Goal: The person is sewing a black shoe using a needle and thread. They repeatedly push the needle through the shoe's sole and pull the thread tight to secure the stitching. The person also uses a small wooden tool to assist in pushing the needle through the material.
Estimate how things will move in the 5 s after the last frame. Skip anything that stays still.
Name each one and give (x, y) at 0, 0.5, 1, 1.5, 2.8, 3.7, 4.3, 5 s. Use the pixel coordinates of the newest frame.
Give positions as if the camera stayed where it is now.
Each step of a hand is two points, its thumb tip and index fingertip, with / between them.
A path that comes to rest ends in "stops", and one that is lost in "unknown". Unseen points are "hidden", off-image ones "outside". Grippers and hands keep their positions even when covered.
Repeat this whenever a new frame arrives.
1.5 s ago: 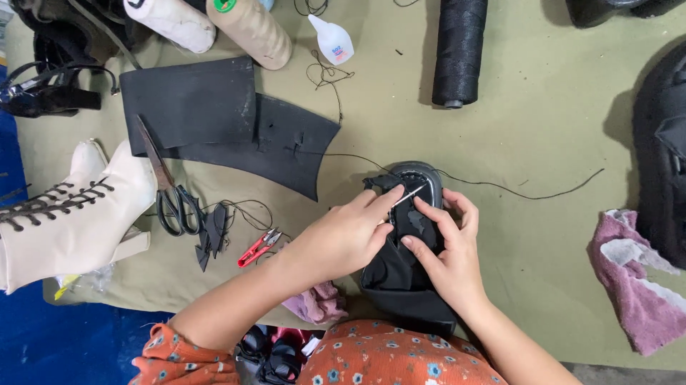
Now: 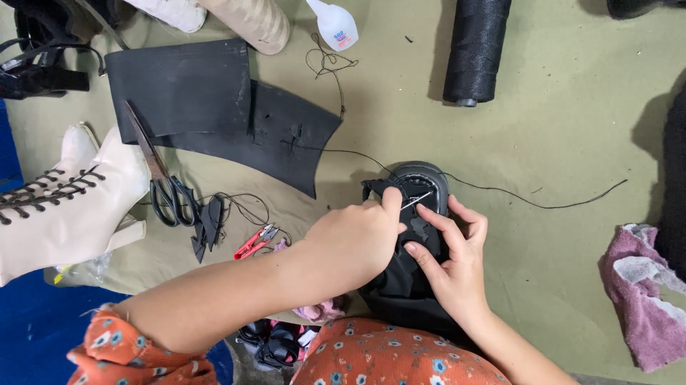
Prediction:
black platform sandal: (413, 257) (415, 252) (415, 251) (417, 247) (422, 247) (421, 250) (421, 246) (421, 243)
wooden-handled sewing awl: (399, 211) (409, 206) (414, 203) hidden (410, 208) (412, 208) (416, 204) (417, 206)
left hand: (401, 228)/(386, 221) (401, 230)/(392, 221) (395, 232)/(398, 228) (400, 232)/(402, 225) (384, 229)/(386, 205) (398, 235)/(386, 209) (386, 235)/(394, 218) (404, 224)/(398, 218)

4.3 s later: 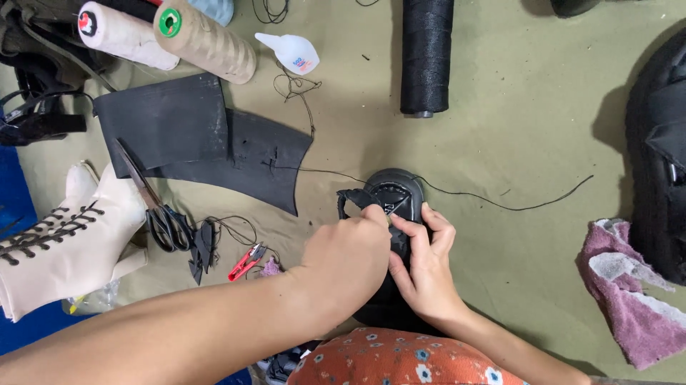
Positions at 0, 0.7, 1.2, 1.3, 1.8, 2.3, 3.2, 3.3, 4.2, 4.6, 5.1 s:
black platform sandal: (393, 257) (393, 254) (394, 254) (394, 253) (397, 254) (397, 257) (330, 367) (318, 360) (346, 332) (333, 348) (339, 353)
wooden-handled sewing awl: (386, 216) (387, 218) (389, 216) (390, 215) (403, 200) (410, 199) (298, 335) (284, 323) (299, 302) (306, 299) (317, 303)
black stitching thread: (488, 200) (488, 200) (488, 200) (488, 200) (488, 200) (488, 200) hidden hidden hidden (497, 210) (433, 217)
left hand: (359, 249)/(365, 231) (376, 237)/(369, 231) (366, 237)/(369, 230) (366, 236)/(369, 228) (379, 230)/(381, 223) (387, 224)/(383, 210) (300, 356)/(299, 332) (285, 339)/(282, 322) (303, 318)/(304, 306) (310, 319)/(301, 304) (323, 321)/(302, 308)
right hand: (389, 253)/(397, 219) (390, 254)/(397, 219) (390, 253)/(397, 219) (390, 254)/(397, 220) (390, 253)/(401, 220) (389, 254)/(399, 235) (412, 302)/(379, 235) (392, 308)/(369, 268) (384, 233)/(357, 207) (474, 251)/(467, 254) (392, 326)/(390, 330)

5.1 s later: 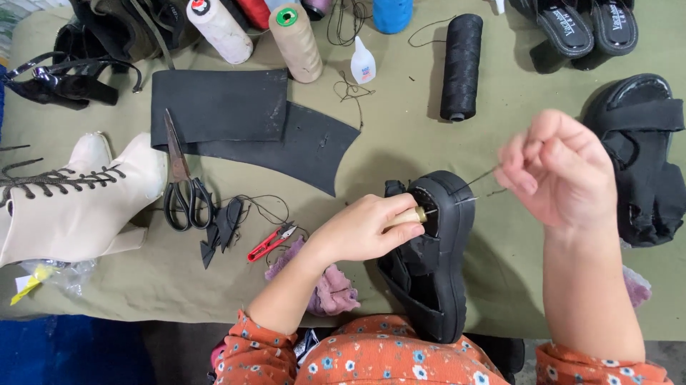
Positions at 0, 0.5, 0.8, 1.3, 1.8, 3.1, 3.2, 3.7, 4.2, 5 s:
black platform sandal: (431, 257) (432, 257) (435, 257) (438, 257) (443, 256) (453, 253) (447, 256) (450, 251) stops
wooden-handled sewing awl: (413, 216) (417, 217) (422, 219) (428, 219) (433, 218) (460, 213) (459, 207) (452, 204) (456, 210) (454, 212)
black stitching thread: (482, 176) (488, 190) (492, 186) (488, 205) (492, 209) (487, 211) (484, 209) hidden hidden (492, 173)
left hand: (420, 228)/(395, 225) (426, 226)/(394, 226) (430, 229)/(400, 228) (434, 228)/(406, 227) (437, 231)/(421, 222) (458, 218)/(455, 213) (454, 215)/(446, 209) (447, 215)/(439, 209) (455, 222)/(442, 211) (453, 226)/(439, 215)
right hand: (544, 146)/(536, 158) (496, 181)/(492, 181) (499, 195)/(506, 175) (495, 215)/(514, 139) (495, 214)/(493, 214) (487, 216)/(492, 246) (452, 238)/(487, 255) (559, 206)/(527, 208) (492, 209)/(509, 145) (550, 140)/(546, 151)

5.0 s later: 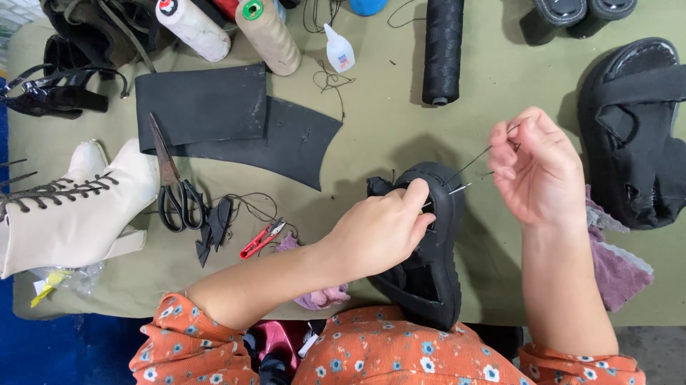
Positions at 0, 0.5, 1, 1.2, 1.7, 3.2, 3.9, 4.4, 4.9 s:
black platform sandal: (426, 248) (420, 250) (413, 254) (414, 255) (414, 257) (411, 270) (412, 259) stops
wooden-handled sewing awl: (427, 205) (423, 206) (420, 208) (420, 208) (411, 215) (392, 231) (399, 224) (405, 219) (396, 237)
black stitching thread: (477, 158) (465, 179) (463, 183) (464, 184) (469, 191) (447, 205) (444, 199) (448, 198) hidden
left hand: (426, 219)/(411, 209) (424, 219)/(409, 210) (422, 221)/(407, 210) (422, 222)/(406, 211) (416, 220)/(405, 200) (378, 240)/(396, 202) (400, 237)/(403, 185) (382, 230)/(402, 196) (401, 245)/(407, 192)
right hand: (523, 124)/(520, 136) (470, 189)/(474, 188) (470, 193)/(470, 183) (467, 192)/(481, 187) (474, 197)/(477, 195) (408, 232)/(434, 188) (411, 226)/(431, 182) (414, 222)/(434, 182) (424, 226)/(446, 185)

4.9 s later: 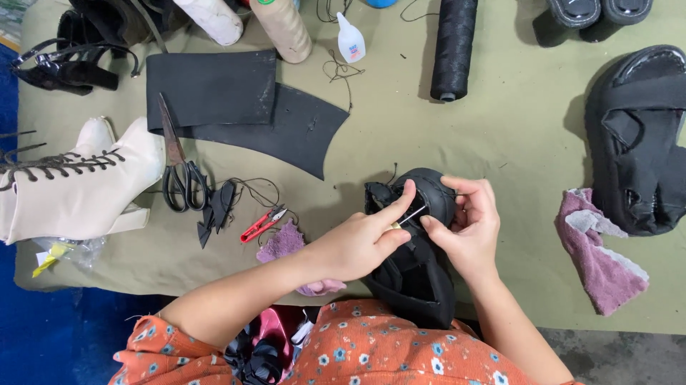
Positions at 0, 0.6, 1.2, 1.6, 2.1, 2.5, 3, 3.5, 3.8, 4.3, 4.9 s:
black platform sandal: (412, 250) (414, 246) (411, 237) (418, 232) (418, 229) (420, 221) (420, 204) (413, 194) (414, 187) stops
wooden-handled sewing awl: (396, 226) (409, 205) (392, 208) (414, 194) (392, 199) (393, 190) (385, 169) (392, 161) (394, 159) stops
black stitching thread: hidden hidden hidden hidden hidden (422, 177) (415, 156) (415, 155) (418, 153) (418, 152) (423, 150)
left hand: (400, 234)/(410, 182) (388, 223)/(413, 183) (388, 218)/(412, 182) (388, 212)/(415, 179) (384, 211)/(403, 170) (388, 201)/(396, 154) (378, 181)/(388, 138) (379, 173)/(399, 128) (381, 170)/(400, 125) (376, 168)/(399, 120) (386, 165)/(407, 115)
right hand: (424, 217)/(449, 178) (417, 210)/(441, 173) (420, 204)/(440, 171) (421, 202)/(437, 171) (432, 194)/(446, 165) (437, 190)/(451, 161) (453, 164)/(457, 146) (433, 160)/(431, 149) stops

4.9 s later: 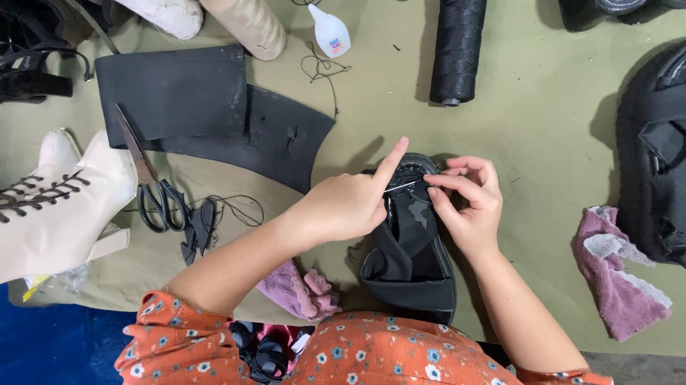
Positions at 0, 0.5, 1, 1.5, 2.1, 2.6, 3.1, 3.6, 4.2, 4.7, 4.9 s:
wooden-handled sewing awl: (386, 191) (391, 193) (291, 201) (419, 258) (424, 246) (398, 194) (419, 191) (424, 181) (437, 179) (411, 198) (397, 210)
black stitching thread: (420, 181) (429, 180) (342, 186) (443, 175) (493, 181) (457, 176) (448, 173) (464, 167) (470, 175) (477, 176) (478, 177)
left hand: (376, 205)/(399, 141) (385, 205)/(406, 139) (319, 207)/(329, 127) (439, 254)/(461, 240) (433, 236)/(436, 244) (401, 197)/(394, 194) (421, 194)/(426, 208) (434, 189)/(426, 208) (449, 186)/(428, 204) (431, 176)/(427, 199) (426, 172)/(422, 197)
right hand: (431, 186)/(431, 174) (432, 187)/(434, 168) (458, 177)/(454, 155) (449, 178)/(451, 181) (598, 163)/(595, 175) (464, 183)/(463, 190) (502, 151)/(489, 170) (520, 160)/(510, 180) (531, 151)/(522, 173) stops

